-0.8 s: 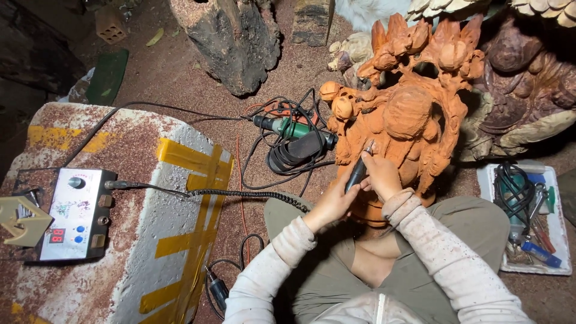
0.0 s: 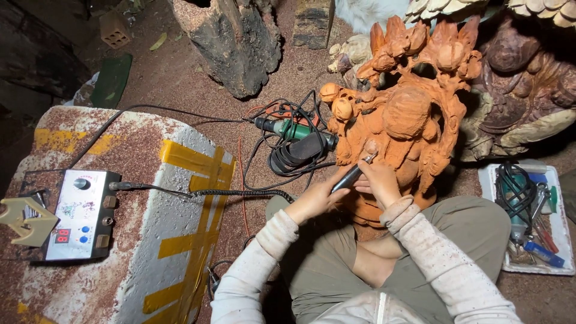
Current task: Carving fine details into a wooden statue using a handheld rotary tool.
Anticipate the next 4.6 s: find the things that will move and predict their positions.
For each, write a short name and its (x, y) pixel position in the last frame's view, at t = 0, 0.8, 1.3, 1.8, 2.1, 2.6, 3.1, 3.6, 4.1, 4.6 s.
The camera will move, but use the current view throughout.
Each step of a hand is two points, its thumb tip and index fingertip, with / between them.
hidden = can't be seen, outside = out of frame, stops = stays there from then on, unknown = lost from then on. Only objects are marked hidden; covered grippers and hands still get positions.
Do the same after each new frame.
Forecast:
black rotary carving handpiece: (348, 178) (343, 155) (343, 155) (343, 158) (344, 158) (344, 154) (343, 156) stops
left hand: (347, 191)/(348, 168) (334, 162)/(343, 148) (333, 162)/(343, 147) (334, 166)/(342, 149) (336, 166)/(342, 149) (332, 159)/(343, 145) (333, 164)/(343, 147) (336, 165)/(346, 149) (333, 163)/(343, 148) (339, 172)/(343, 153)
right hand: (361, 159)/(362, 167) (362, 148)/(358, 153) (361, 148)/(356, 153) (361, 147)/(356, 153) (362, 146)/(357, 151) (363, 148)/(358, 152) (361, 149)/(356, 154) (364, 148)/(358, 152) (362, 148)/(357, 153) (358, 146)/(355, 150)

